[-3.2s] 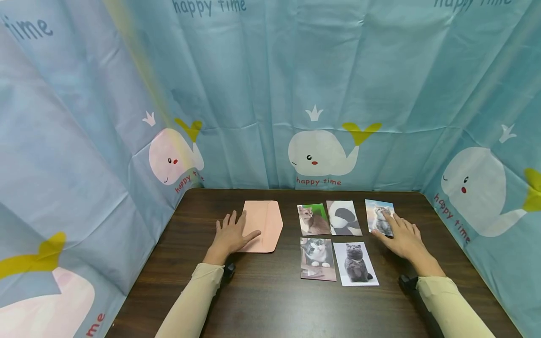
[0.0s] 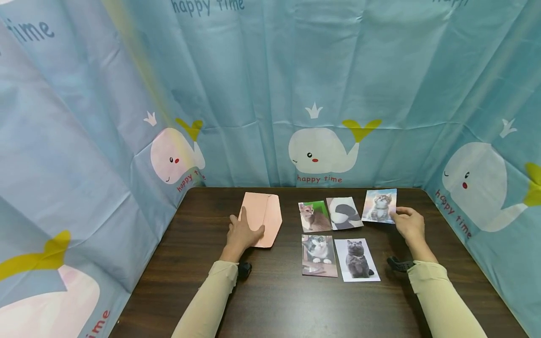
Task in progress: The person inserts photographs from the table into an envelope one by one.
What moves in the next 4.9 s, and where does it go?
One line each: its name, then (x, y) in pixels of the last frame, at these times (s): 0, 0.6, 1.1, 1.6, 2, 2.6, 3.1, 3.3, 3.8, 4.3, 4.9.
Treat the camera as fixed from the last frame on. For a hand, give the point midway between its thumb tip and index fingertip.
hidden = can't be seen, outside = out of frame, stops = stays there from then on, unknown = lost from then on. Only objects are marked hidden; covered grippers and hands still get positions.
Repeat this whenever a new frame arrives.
kitten photo with blue background: (380, 206) (373, 200) (340, 199) (310, 201) (296, 203) (282, 206) (276, 207) (273, 208) stops
right hand: (391, 212) (384, 206) (350, 206) (319, 205) (304, 207) (288, 210) (281, 210) (278, 210) (269, 214) stops

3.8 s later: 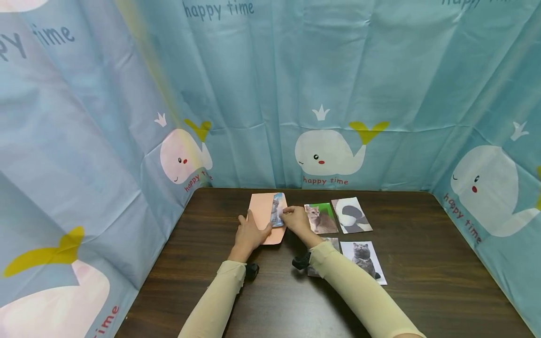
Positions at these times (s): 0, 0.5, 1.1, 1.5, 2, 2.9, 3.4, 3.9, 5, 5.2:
black and white animal photo: (351, 215) (351, 215) (351, 215) (351, 215) (351, 215) (349, 213) (350, 212) (354, 216) (322, 204) (313, 205)
right hand: (275, 214) (271, 214) (274, 213) (293, 212) (321, 213) (357, 223) (356, 222) (364, 223) (331, 210) (322, 210)

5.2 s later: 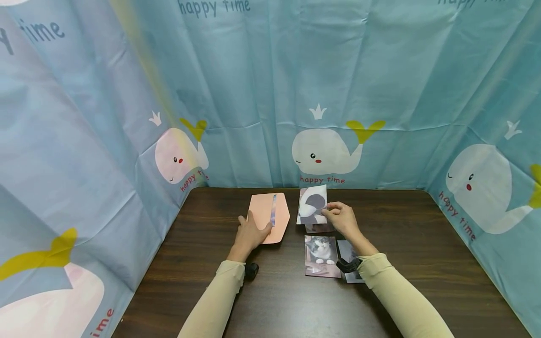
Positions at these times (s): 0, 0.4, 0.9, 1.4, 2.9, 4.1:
black and white animal photo: (312, 205) (296, 209) (286, 210) (282, 210) (275, 211) (274, 211)
right hand: (320, 210) (303, 213) (293, 214) (288, 213) (271, 214) (281, 217)

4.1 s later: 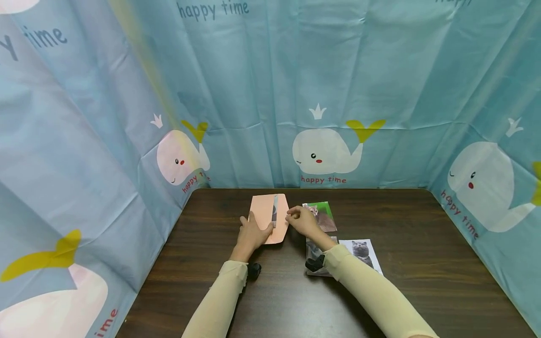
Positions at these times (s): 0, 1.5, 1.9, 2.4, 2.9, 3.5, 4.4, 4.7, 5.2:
kitten photo with green background: (320, 216) (318, 216) (318, 216) (316, 216) (318, 218) (314, 210) (293, 207) (287, 208) (284, 209)
right hand: (282, 217) (323, 224) (322, 224) (323, 223) (329, 221) (323, 213) (303, 210) (298, 211) (292, 213)

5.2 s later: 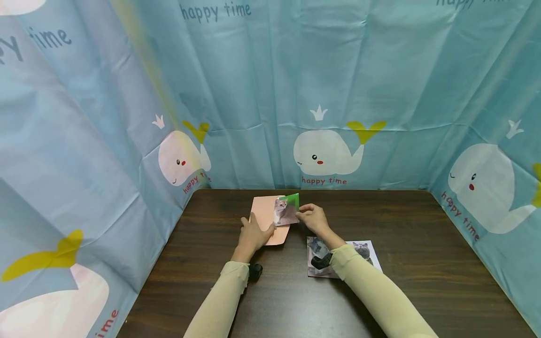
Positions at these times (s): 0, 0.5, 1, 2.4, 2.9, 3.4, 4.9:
kitten photo with green background: (286, 209) (282, 209) (280, 210) (276, 210) stops
right hand: (293, 213) (286, 212) (281, 212) (271, 216) (270, 215) (270, 217) (336, 230)

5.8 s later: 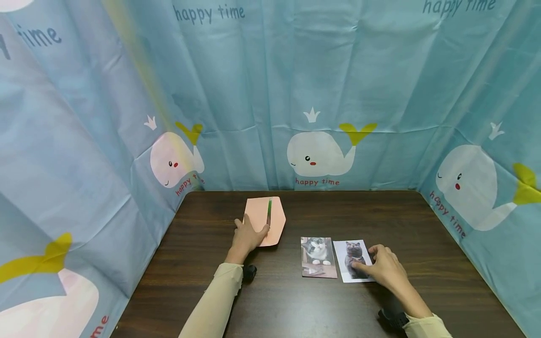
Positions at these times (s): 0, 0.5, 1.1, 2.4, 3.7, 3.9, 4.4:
dark gray cat photo with white background: (354, 261) (354, 260) (353, 260) (349, 232) (299, 211) (295, 210) (286, 208)
right hand: (359, 261) (359, 266) (359, 264) (359, 231) (308, 211) (303, 209) (294, 208)

